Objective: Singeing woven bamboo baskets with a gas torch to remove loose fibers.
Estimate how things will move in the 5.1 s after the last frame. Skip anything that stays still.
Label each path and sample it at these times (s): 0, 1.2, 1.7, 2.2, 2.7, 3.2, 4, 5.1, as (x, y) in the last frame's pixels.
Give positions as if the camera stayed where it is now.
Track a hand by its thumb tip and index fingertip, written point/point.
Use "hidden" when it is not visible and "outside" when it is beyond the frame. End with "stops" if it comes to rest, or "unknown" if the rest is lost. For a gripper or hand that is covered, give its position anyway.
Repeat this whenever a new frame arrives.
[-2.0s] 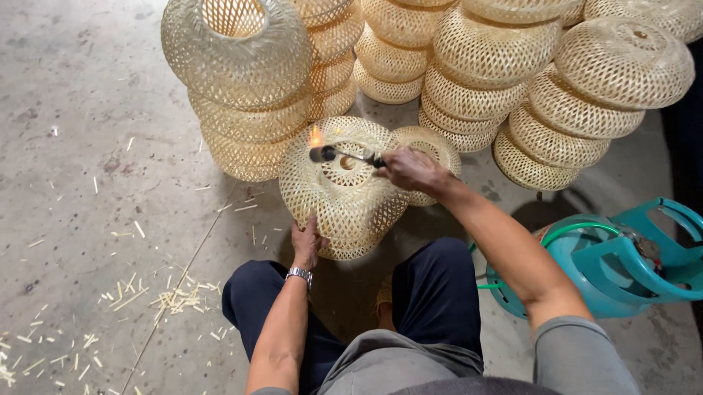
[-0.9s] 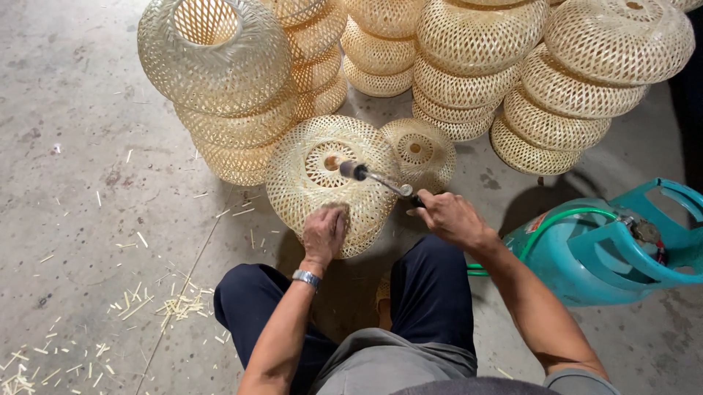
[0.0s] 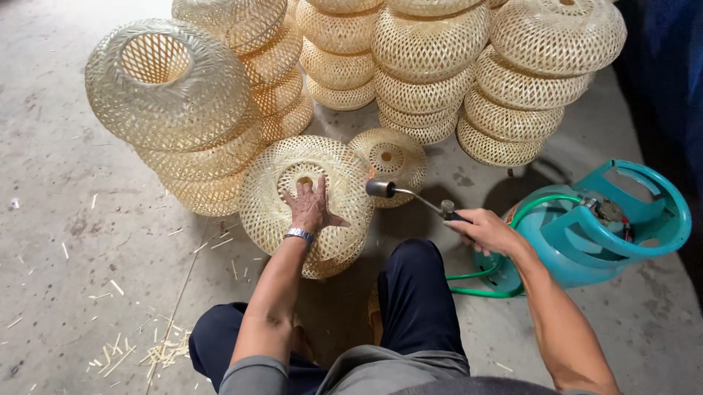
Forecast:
woven bamboo basket: (306, 197) (255, 150) (239, 164) (210, 184) (192, 198) (167, 201) (198, 186) (133, 186)
gas torch with green hose: (423, 201) (410, 192) (395, 180) (389, 155) (358, 131) (389, 153) (326, 198) (349, 195)
left hand: (348, 227)/(319, 175) (235, 170)/(212, 156) (178, 195)/(204, 170) (155, 212)/(182, 182) (137, 264)/(163, 227) (139, 281)/(161, 241) (107, 300)/(126, 254) (103, 252)/(115, 206)
right hand: (449, 222)/(460, 234) (453, 241)/(452, 217) (451, 219)/(442, 199) (444, 181)/(441, 173) (421, 165)/(407, 141) (446, 183)/(432, 170) (413, 211)/(394, 190) (423, 231)/(409, 200)

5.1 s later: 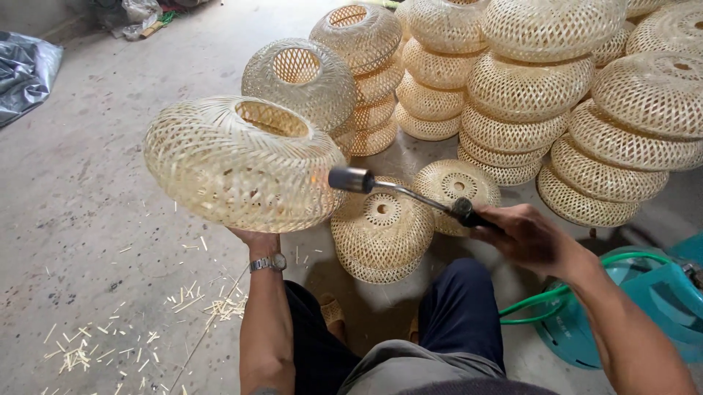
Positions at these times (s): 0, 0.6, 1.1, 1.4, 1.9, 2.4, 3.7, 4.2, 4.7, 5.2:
woven bamboo basket: (246, 165) (279, 176) (292, 182) (332, 185) (354, 202) (349, 185) (390, 122) (404, 119) (415, 123) (428, 136)
gas torch with green hose: (415, 195) (373, 173) (408, 158) (454, 156) (467, 184) (408, 197) (410, 171) (410, 163) (428, 160) (441, 167)
left hand: (215, 208)/(229, 177) (239, 211)/(251, 186) (264, 208)/(275, 193) (290, 204)/(307, 196) (356, 220)/(337, 203) (385, 216)/(383, 205) (360, 190)/(357, 186) (363, 192)/(360, 188) (368, 196)/(370, 186) (381, 200)/(382, 191)
right hand: (478, 238)/(468, 209) (411, 213)/(417, 185) (439, 205)/(446, 180) (470, 201)/(480, 185) (485, 226)/(490, 219) (436, 227)/(439, 206) (445, 188)/(450, 187) (441, 186)/(446, 180) (465, 183)/(457, 188) (478, 192)/(471, 201)

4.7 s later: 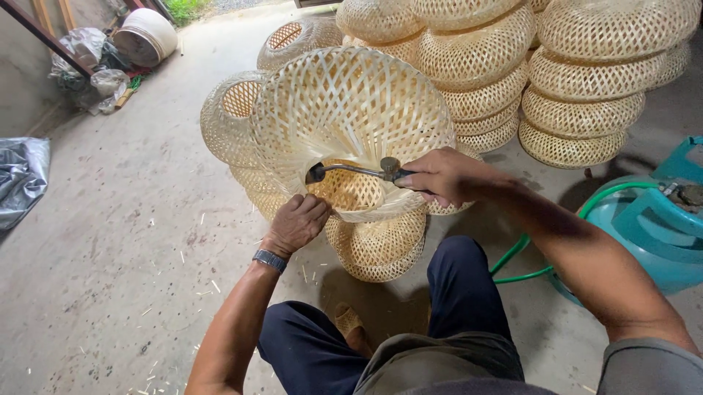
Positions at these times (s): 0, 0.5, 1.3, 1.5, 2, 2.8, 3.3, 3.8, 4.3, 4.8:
woven bamboo basket: (351, 132) (366, 141) (339, 203) (330, 210) (298, 211) (266, 171) (274, 166) (278, 165) (295, 161) (302, 158)
gas torch with green hose: (362, 170) (378, 173) (371, 180) (372, 184) (355, 185) (332, 180) (341, 180) (343, 160) (336, 190) (357, 183)
left hand: (326, 216)/(326, 205) (337, 218)/(336, 208) (358, 224)/(349, 211) (362, 219)/(357, 204) (363, 216)/(357, 213) (334, 228)/(326, 219) (327, 233)/(320, 233) (321, 229)/(319, 218) (328, 230)/(333, 211) (326, 231)/(338, 208)
right hand: (404, 183)/(401, 189) (419, 189)/(419, 197) (410, 215)/(414, 190) (410, 223)/(413, 194) (397, 208)/(394, 181) (363, 188)/(367, 178) (372, 176)/(378, 179) (377, 173)/(385, 167) (373, 201)/(383, 186) (391, 197)/(399, 185)

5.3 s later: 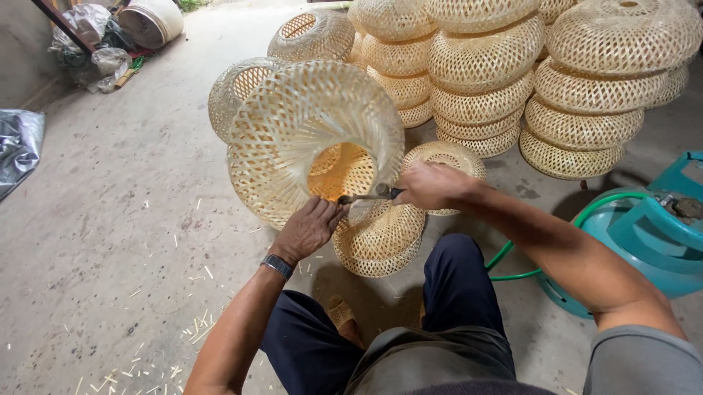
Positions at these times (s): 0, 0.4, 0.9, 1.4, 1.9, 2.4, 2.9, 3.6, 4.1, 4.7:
woven bamboo basket: (315, 146) (350, 142) (344, 174) (305, 187) (283, 160) (282, 153) (289, 147) (315, 138) (329, 141) (314, 157)
gas torch with green hose: (369, 196) (377, 172) (364, 174) (366, 165) (346, 153) (343, 147) (352, 150) (358, 168) (363, 174) (364, 161)
left hand: (330, 223)/(344, 200) (341, 225)/(358, 206) (359, 226)/(370, 201) (361, 206)/(360, 195) (350, 220)/(347, 208) (336, 218)/(330, 210) (329, 219)/(322, 211) (323, 226)/(326, 207) (335, 226)/(348, 204) (334, 224)/(348, 201)
right hand: (397, 199)/(406, 190) (409, 185)/(398, 183) (402, 205)/(398, 178) (399, 185)/(392, 158) (376, 156)/(380, 159) (373, 160)/(380, 160) (375, 153)/(389, 152) (388, 166)/(397, 169) (394, 176)/(388, 173) (394, 182)/(399, 166)

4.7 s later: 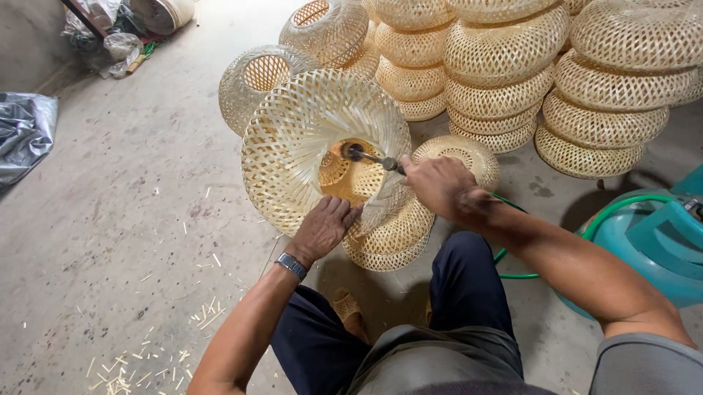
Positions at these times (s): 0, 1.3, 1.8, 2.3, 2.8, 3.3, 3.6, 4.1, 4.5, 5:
woven bamboo basket: (326, 154) (297, 170) (261, 172) (272, 177) (224, 139) (234, 153) (238, 164) stops
gas torch with green hose: (377, 159) (368, 173) (422, 189) (399, 206) (401, 193) (394, 186) (402, 170) (417, 152) (395, 175) (382, 161)
left hand: (344, 221)/(359, 199) (354, 220)/(345, 219) (254, 166)/(260, 163) (232, 176)/(243, 164) (188, 174)/(197, 151) (189, 174)/(202, 155) (185, 178)/(202, 155) (181, 191)/(194, 168) stops
right hand: (407, 182)/(412, 165) (397, 193)/(404, 184) (476, 225)/(468, 222) (438, 242)/(432, 226) (438, 236)/(433, 223) (436, 228)/(431, 220) (449, 215)/(446, 209) (466, 198)/(461, 197) (454, 212)/(446, 202) (435, 204)/(435, 193)

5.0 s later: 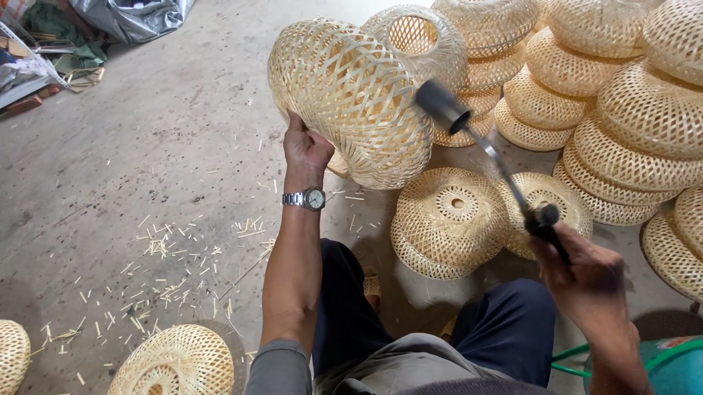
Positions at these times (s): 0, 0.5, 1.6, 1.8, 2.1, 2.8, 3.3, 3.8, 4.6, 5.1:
woven bamboo basket: (350, 103) (320, 88) (311, 79) (312, 72) (317, 74) (323, 101) (321, 101) (325, 89) (310, 99) (336, 152)
gas torch with green hose: (500, 170) (487, 177) (472, 191) (467, 199) (463, 197) (445, 206) (463, 213) (472, 203) (460, 197) (509, 184)
left hand: (292, 109)/(308, 95) (267, 102)/(290, 85) (255, 103)/(274, 83) (249, 100)/(280, 78) (253, 101)/(284, 81) (263, 112)/(283, 91) (271, 107)/(288, 96) (270, 110)/(286, 92) (284, 123)/(324, 95) (291, 129)/(325, 115)
right hand: (535, 241)/(540, 229) (522, 247)/(525, 231) (508, 252)/(503, 238) (505, 256)/(501, 241) (502, 258)/(502, 241) (488, 259)/(493, 238) (501, 264)/(500, 248) (515, 260)/(506, 245) (498, 257)/(501, 237) (537, 250)/(540, 235)

